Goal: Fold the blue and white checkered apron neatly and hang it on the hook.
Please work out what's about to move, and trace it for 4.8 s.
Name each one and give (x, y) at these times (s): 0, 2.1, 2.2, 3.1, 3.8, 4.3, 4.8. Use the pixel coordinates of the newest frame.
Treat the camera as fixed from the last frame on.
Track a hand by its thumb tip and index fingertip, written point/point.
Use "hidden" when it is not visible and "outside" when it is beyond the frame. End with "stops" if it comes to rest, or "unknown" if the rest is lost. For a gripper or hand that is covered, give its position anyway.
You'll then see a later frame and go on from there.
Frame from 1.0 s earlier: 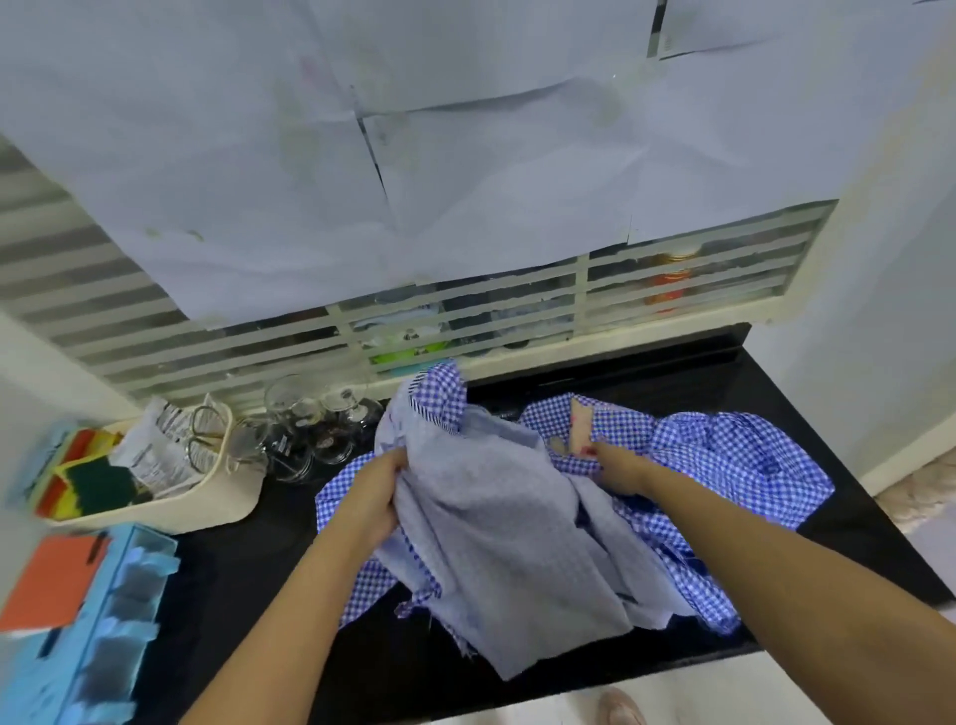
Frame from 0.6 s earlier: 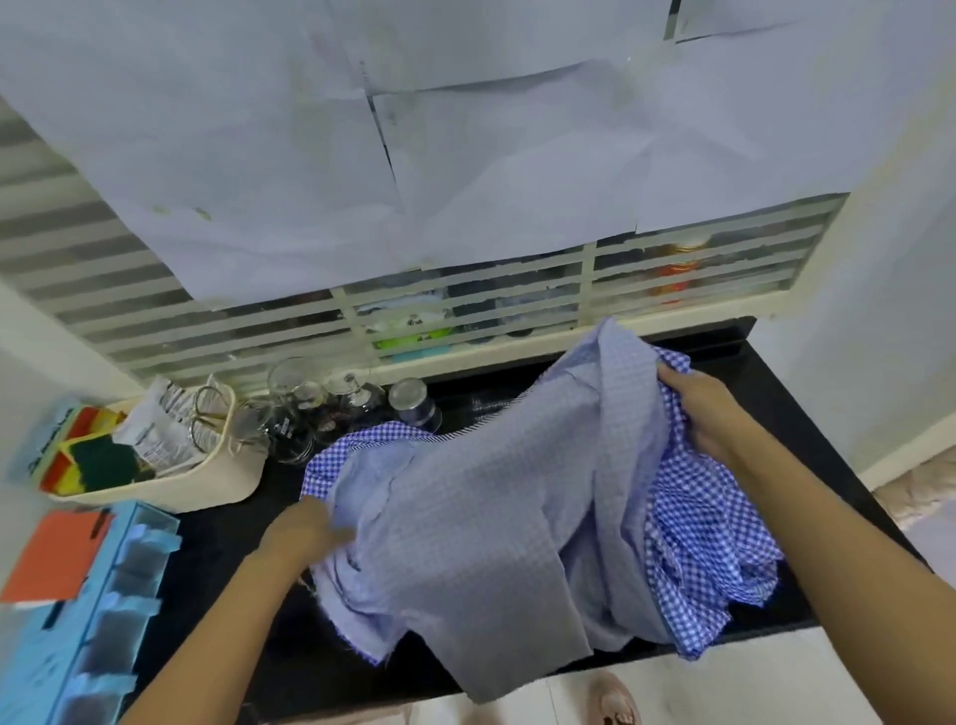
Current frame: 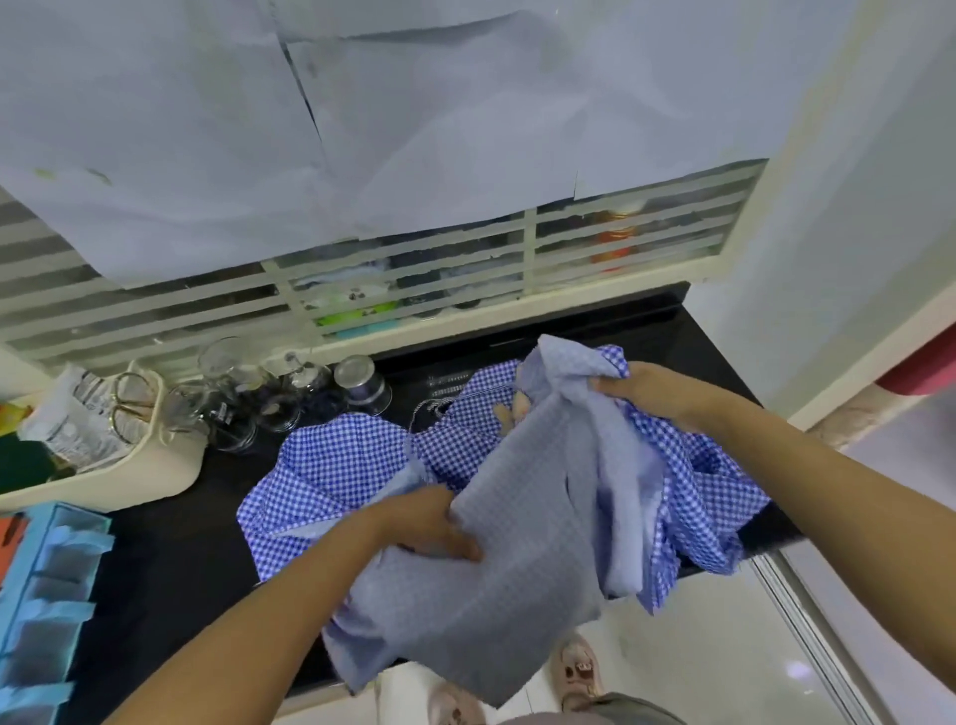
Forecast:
blue and white checkered apron: (500, 508) outside (169, 349) (550, 446) (550, 482) (544, 489) (577, 477)
right hand: (581, 382)/(573, 394) (56, 179)/(42, 92) (218, 154)/(247, 68) (707, 440)/(728, 416) (777, 467)/(786, 419) (642, 442)/(632, 457) (646, 399)/(661, 389)

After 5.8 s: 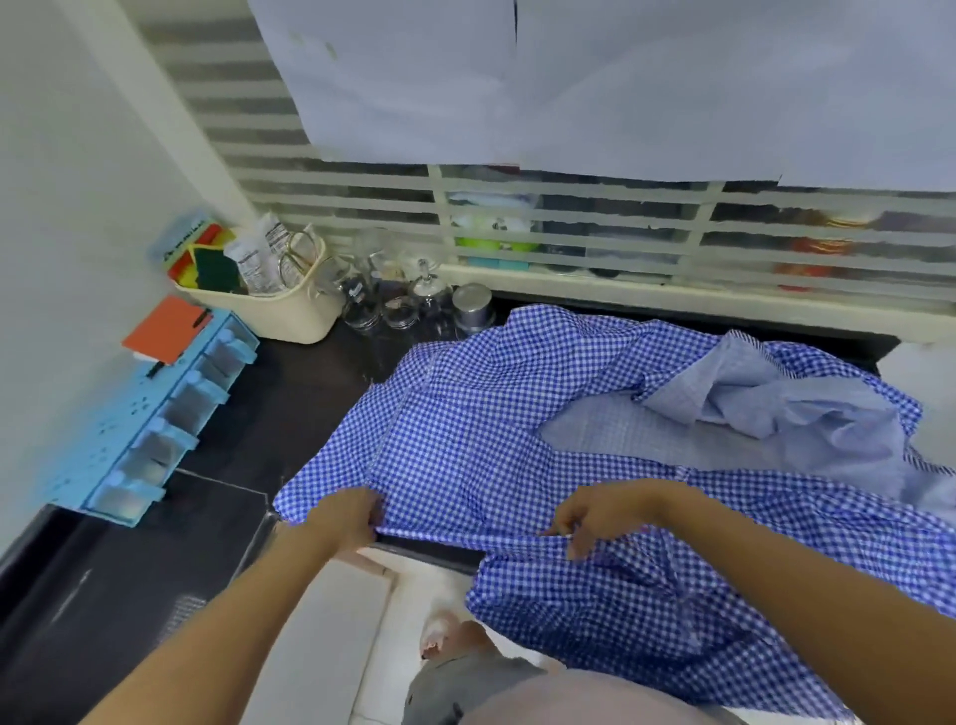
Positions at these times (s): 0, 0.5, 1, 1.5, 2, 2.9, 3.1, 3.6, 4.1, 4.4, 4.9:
blue and white checkered apron: (612, 471) (578, 499) (550, 466) (560, 452) (551, 442) (551, 439) (550, 443) (545, 460) (559, 422) (558, 415) (559, 465)
left hand: (371, 533)/(368, 525) (395, 489)/(370, 442) (371, 455)/(341, 469) (414, 367)/(384, 391) (405, 319)/(425, 347) (367, 395)/(344, 402) (381, 393)/(372, 402) (354, 423)/(349, 402) (390, 419)/(373, 391) (390, 423)/(361, 382) (349, 366)/(365, 373)
right hand: (560, 553)/(582, 537) (520, 416)/(511, 390) (493, 374)/(504, 374) (496, 359)/(506, 336) (503, 366)/(505, 322) (508, 376)/(499, 357) (505, 385)/(496, 363) (486, 447)/(496, 433) (466, 420)/(473, 403) (478, 402)/(469, 392) (516, 418)/(512, 406)

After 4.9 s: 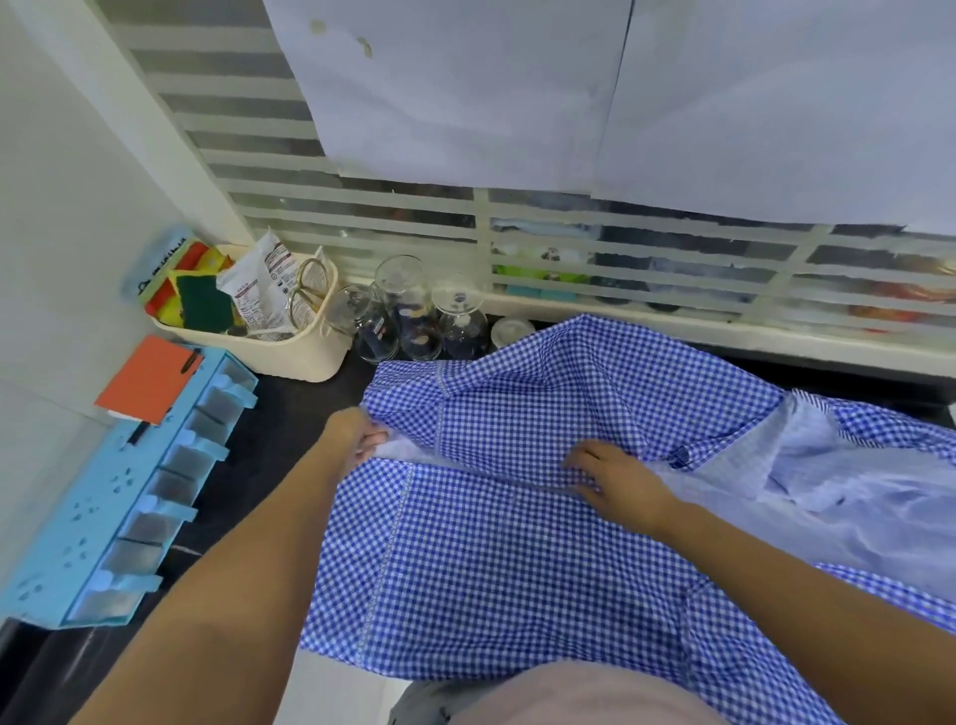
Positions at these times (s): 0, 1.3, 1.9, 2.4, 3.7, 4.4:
blue and white checkered apron: (627, 538) (644, 529) (662, 537) (649, 532) (665, 528) (537, 513)
left hand: (374, 418)/(391, 422) (546, 508)/(498, 443) (544, 506)/(497, 440) (541, 507)/(531, 453) (532, 509)/(551, 498) (456, 469)/(442, 451)
right hand: (572, 480)/(564, 462) (850, 517)/(819, 491) outside (769, 536)/(745, 498) (845, 636)/(805, 536) (646, 571)/(625, 490)

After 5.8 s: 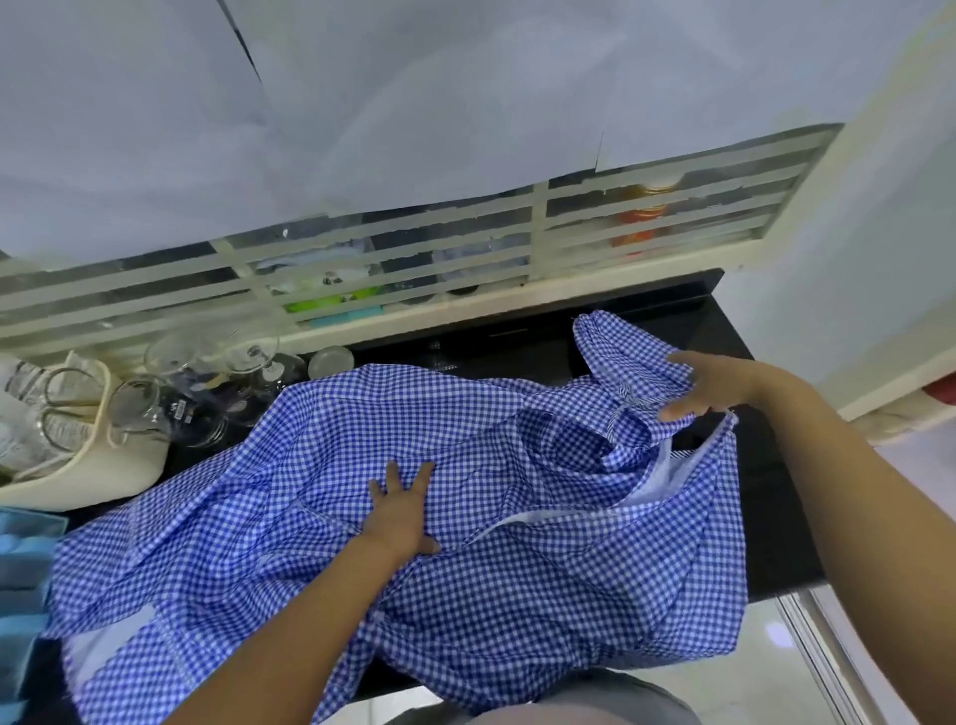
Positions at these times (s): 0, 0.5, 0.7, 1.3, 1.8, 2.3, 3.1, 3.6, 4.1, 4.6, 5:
blue and white checkered apron: (448, 523) (441, 524) (446, 516) (474, 517) (491, 508) (491, 498) (485, 476) (497, 475) (490, 460) (468, 447) (479, 472)
left hand: (432, 544)/(426, 457) (432, 545)/(424, 458) (432, 549)/(426, 459) (513, 416)/(498, 380) (583, 359)/(525, 345) (549, 335)/(550, 341) (593, 349)/(614, 334) (564, 344)/(562, 341) (510, 288)/(512, 273) (579, 469)/(571, 411) (479, 442)/(533, 380)
right hand: (663, 422)/(656, 362) (626, 267)/(616, 259) (541, 298)/(512, 253) (614, 356)/(637, 382) (644, 452)/(645, 448) (622, 451)/(650, 430) (630, 386)/(639, 391) (687, 353)/(671, 379) (675, 319)/(671, 352) (667, 373)/(679, 368) (740, 423)/(710, 413)

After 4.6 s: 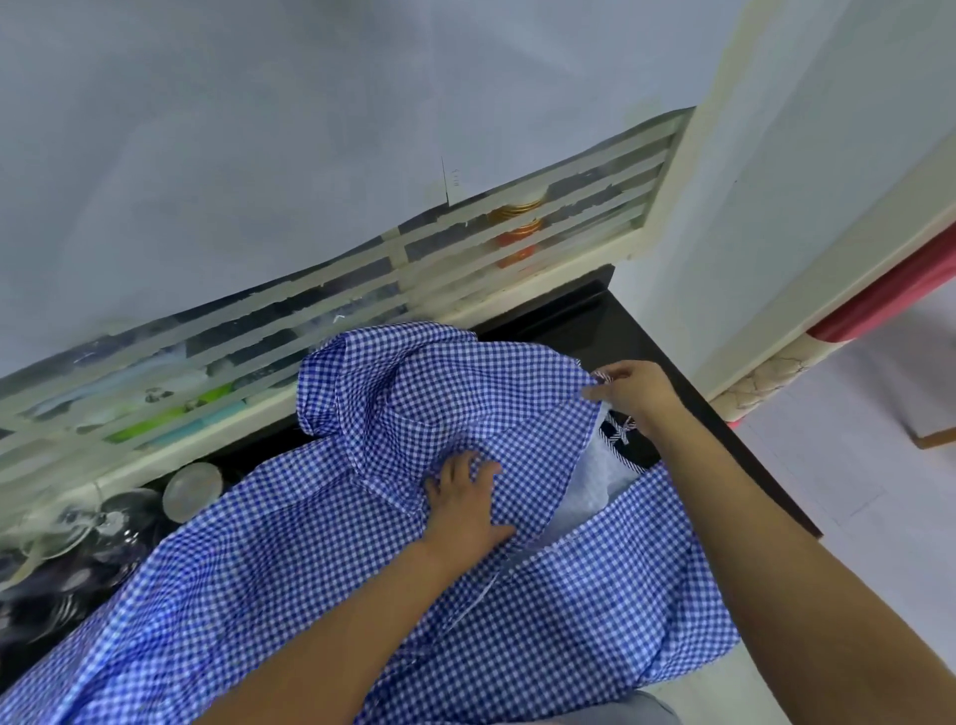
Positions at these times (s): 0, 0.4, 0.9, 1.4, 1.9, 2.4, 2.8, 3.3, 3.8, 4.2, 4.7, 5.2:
blue and white checkered apron: (388, 538) (407, 566) (407, 552) (389, 554) (394, 572) (413, 594) (436, 605) (435, 628) (435, 624) (447, 614) (474, 632) (457, 615)
left hand: (516, 525)/(495, 459) (401, 523)/(446, 435) (584, 550)/(567, 527) (522, 564)/(500, 562) (531, 574)/(473, 485) (538, 606)/(496, 515) (469, 666)/(423, 593) (381, 681)/(365, 625) (419, 688)/(381, 622) (404, 670)/(380, 645) (339, 629)/(342, 630) (295, 645)/(270, 623)
right hand: (582, 397)/(593, 385) (663, 432)/(632, 432) (675, 493)/(708, 495) (666, 478)/(678, 513) (729, 430)/(730, 426) (660, 473)/(657, 402) (622, 549)/(555, 477) (605, 540)/(555, 479) (613, 539)/(553, 473) (605, 520)/(578, 493) (616, 516)/(629, 499) (626, 423)/(642, 421)

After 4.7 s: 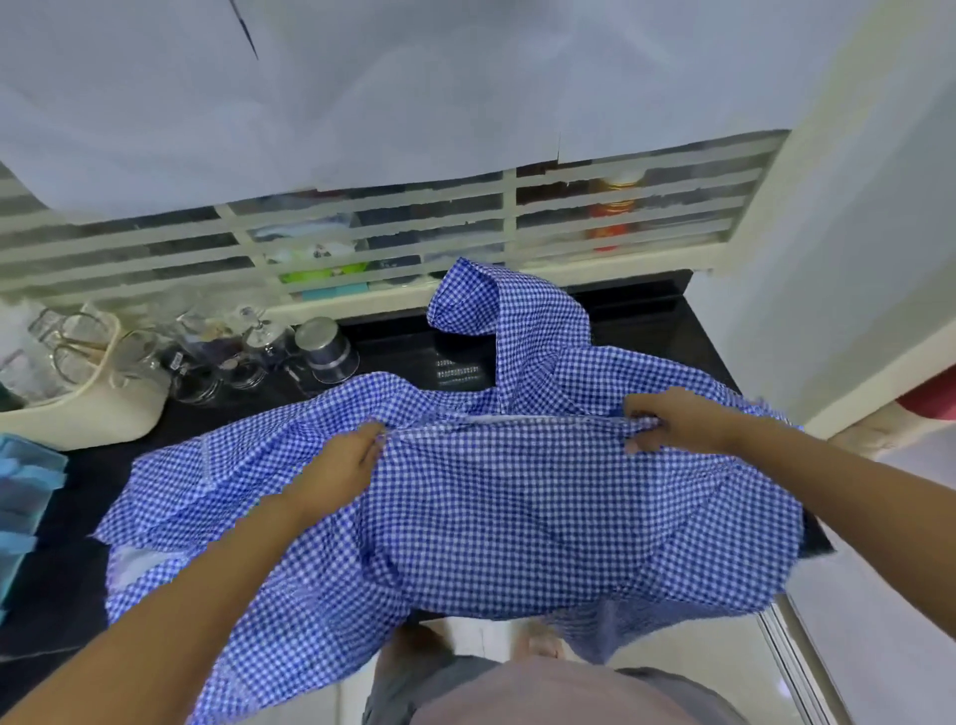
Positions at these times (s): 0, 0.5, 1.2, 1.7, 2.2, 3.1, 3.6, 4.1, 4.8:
blue and white checkered apron: (478, 486) (470, 458) (376, 637) (345, 680) (466, 524) (516, 422) (497, 418) (442, 416) (455, 429)
left hand: (384, 439)/(384, 448) (354, 429)/(343, 411) (205, 644)/(199, 663) (175, 559)/(197, 576) (328, 425)/(335, 433) (390, 394)/(378, 396) (381, 386)/(373, 385) (295, 407)/(266, 376) (281, 471)/(269, 465)
right hand: (625, 448)/(639, 431) (653, 363)/(668, 364) (562, 596)/(553, 605) unknown

